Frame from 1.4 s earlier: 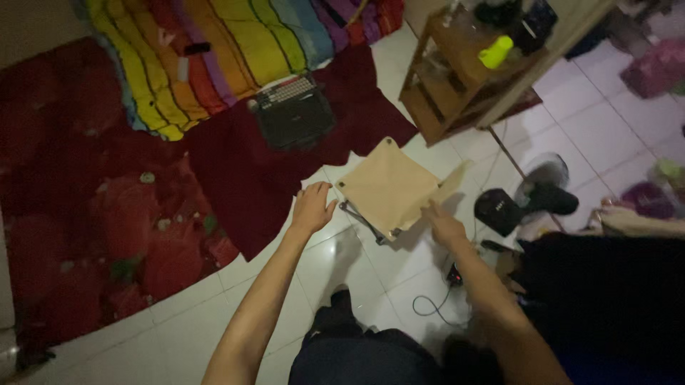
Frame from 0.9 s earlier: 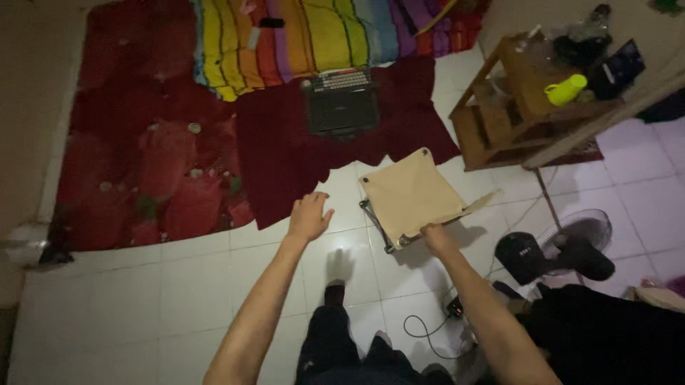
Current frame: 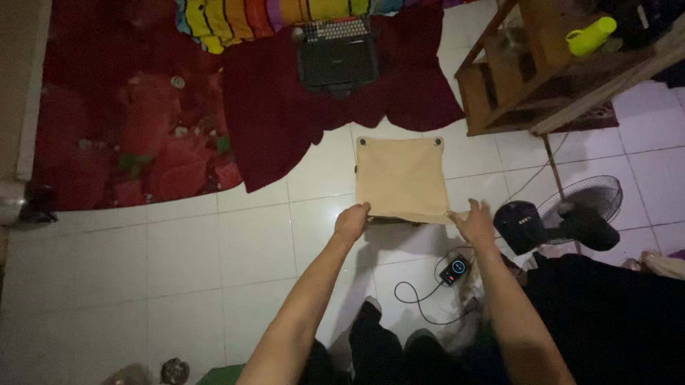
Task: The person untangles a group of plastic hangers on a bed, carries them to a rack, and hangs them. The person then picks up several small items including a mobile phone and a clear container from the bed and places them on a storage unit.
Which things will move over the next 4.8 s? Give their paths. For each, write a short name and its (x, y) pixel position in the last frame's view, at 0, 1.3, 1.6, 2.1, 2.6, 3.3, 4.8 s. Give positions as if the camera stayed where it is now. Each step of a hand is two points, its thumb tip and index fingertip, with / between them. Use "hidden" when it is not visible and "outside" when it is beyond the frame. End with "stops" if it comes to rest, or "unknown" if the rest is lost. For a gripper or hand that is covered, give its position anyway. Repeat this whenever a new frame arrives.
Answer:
beige folding chair: (402, 184) (369, 186) stops
left hand: (363, 217)/(363, 213) (293, 219)/(291, 212) (230, 170)/(229, 163) (154, 97)/(156, 93) (137, 22)/(140, 20) outside outside
right hand: (449, 213)/(469, 197) (391, 207)/(399, 190) (335, 153)/(342, 137) (259, 94)/(270, 84) (247, 23)/(258, 15) outside outside

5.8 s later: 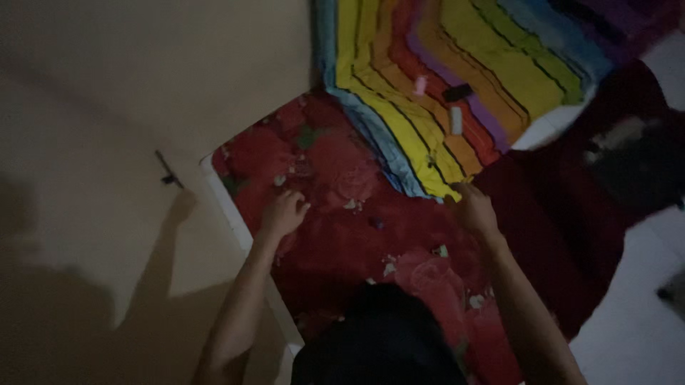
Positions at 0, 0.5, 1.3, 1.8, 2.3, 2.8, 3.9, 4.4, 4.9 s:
small glass perfume bottle with black cap: (431, 160) (431, 160) (431, 160) (431, 160) (431, 160) (431, 160) (431, 160) (431, 160) (485, 145)
rainbow striped bedsheet: (455, 80) (455, 80) (455, 80) (455, 80) (455, 80) (455, 80) (455, 80) (444, 38) (448, 37)
left hand: (308, 203)/(301, 200) (317, 153)/(312, 147) (312, 91)/(310, 89) (288, 85)/(284, 89) (290, 78)/(288, 82) (358, 80)/(358, 80) (396, 95)/(403, 89) (394, 96)/(404, 87) (398, 94)/(399, 95)
right hand: (447, 199)/(454, 185) (432, 199)/(439, 184) (404, 208)/(407, 212) (360, 170)/(361, 176) (349, 154)/(353, 163) (405, 154)/(411, 161) (458, 135)/(462, 136) (483, 157)/(496, 160) (486, 152)/(491, 155)

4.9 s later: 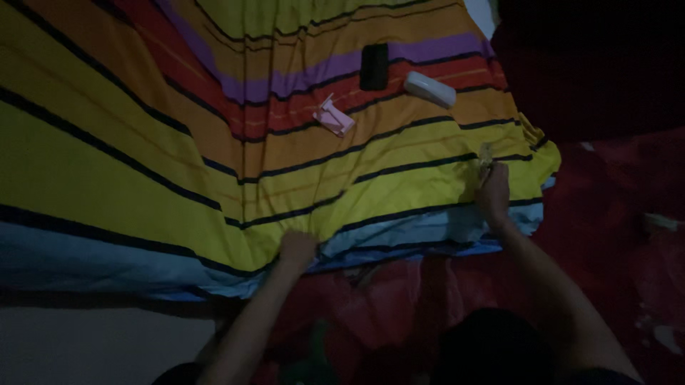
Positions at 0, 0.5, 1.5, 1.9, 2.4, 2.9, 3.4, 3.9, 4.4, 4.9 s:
clear plastic container: (430, 90) (430, 90) (430, 90) (430, 90) (430, 90) (436, 56) (314, 105) (300, 97) (307, 93) (313, 94)
small glass perfume bottle with black cap: (485, 165) (503, 173) (347, 124) (370, 121) stops
rainbow striped bedsheet: (273, 139) (274, 147) (273, 116) stops
left hand: (308, 245)/(308, 243) (327, 262)/(330, 254) (318, 194)/(292, 159) (320, 189)/(295, 156) (321, 193)/(293, 158) (325, 197)/(296, 161) (312, 122)/(314, 124) (315, 80)/(334, 74) (299, 81)/(330, 82) (336, 96)/(338, 85)
right hand: (480, 167)/(486, 161) (509, 183)/(517, 177) (392, 147)/(398, 128) (355, 150)/(346, 130) (441, 79)/(450, 63) (450, 67)/(468, 52) (369, 132)/(357, 113) (361, 107)/(359, 91) (352, 123)/(361, 84) (363, 88)/(370, 66)

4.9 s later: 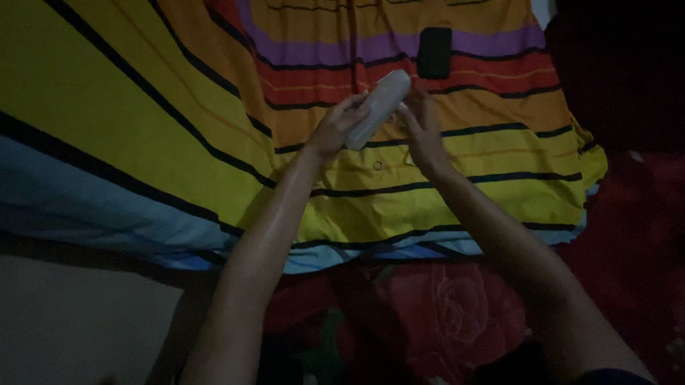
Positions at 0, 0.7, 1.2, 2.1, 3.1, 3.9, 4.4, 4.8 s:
clear plastic container: (378, 109) (375, 128) (355, 137) (349, 140) (355, 141) (338, 133) (348, 154) (351, 155)
small glass perfume bottle with black cap: (433, 148) (433, 148) (433, 148) (433, 148) (433, 148) (421, 155) (397, 150) (388, 146)
small metal ring: (378, 166) (378, 166) (375, 152) (370, 129) hidden hidden hidden hidden
left hand: (365, 109)/(367, 97) (367, 141)/(362, 117) (344, 127)/(342, 112) (349, 130)/(343, 116) (364, 152)/(350, 133) (340, 130)/(323, 131) (349, 153)/(332, 144) (349, 150)/(343, 151)
right hand: (397, 104)/(407, 80) (369, 138)/(383, 103) (365, 141)/(371, 112) (370, 140)/(371, 123) (358, 135)/(360, 141) (413, 159)/(420, 151) (385, 157)/(398, 145) (374, 163)/(381, 134)

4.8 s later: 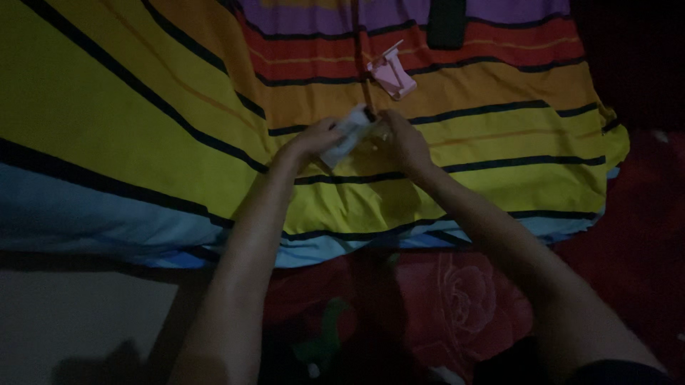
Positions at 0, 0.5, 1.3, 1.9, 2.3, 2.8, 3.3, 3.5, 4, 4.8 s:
clear plastic container: (346, 136) (345, 143) (318, 150) (320, 132) (314, 143) (315, 150) (307, 152) (304, 151) (303, 149) (314, 134)
small glass perfume bottle with black cap: (376, 126) (356, 132) (323, 142) (328, 123) (330, 128) (328, 139) (322, 139) (324, 139) (330, 135) (340, 110)
rainbow striped bedsheet: (294, 120) (294, 120) (294, 120) (293, 104) (287, 109) (284, 120) (324, 95) (287, 116) (313, 102) (270, 67)
left hand: (348, 130)/(343, 132) (354, 129)/(346, 139) (318, 140)/(317, 146) (316, 122)/(318, 121) (316, 132)/(317, 138) (317, 140)/(319, 143) (309, 141)/(308, 147) (305, 139)/(307, 141) (305, 140)/(308, 136) (314, 124)/(318, 125)
right hand: (374, 144)/(382, 113) (361, 147)/(359, 119) (368, 200)/(373, 153) (531, 128)/(548, 136) (543, 158)/(547, 159) (556, 155)/(550, 158) (563, 219)/(543, 214) (528, 184)/(536, 188) (543, 143)/(549, 138) (529, 90)/(530, 85)

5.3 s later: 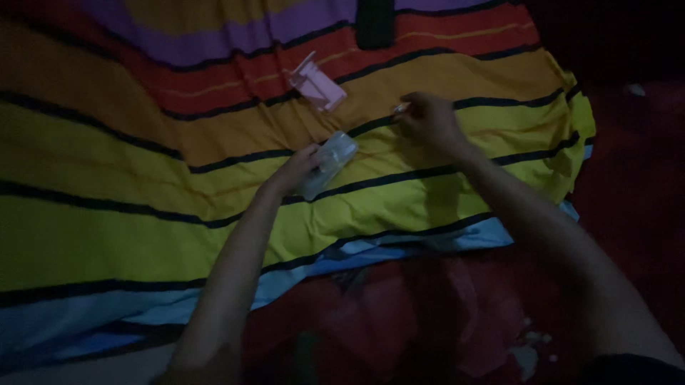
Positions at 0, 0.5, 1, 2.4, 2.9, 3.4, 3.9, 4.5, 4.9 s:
clear plastic container: (327, 166) (345, 180) (247, 226) hidden hidden hidden hidden outside outside
small glass perfume bottle with black cap: (325, 160) (346, 176) (244, 219) hidden hidden hidden hidden outside outside
small slim tube with blue cap: (401, 108) (415, 159) (387, 179) hidden hidden hidden hidden hidden hidden
left hand: (325, 157)/(329, 155) (347, 173)/(348, 174) (229, 208)/(248, 198) unknown
right hand: (399, 115)/(404, 99) (401, 158)/(403, 148) (394, 190)/(379, 186) unknown

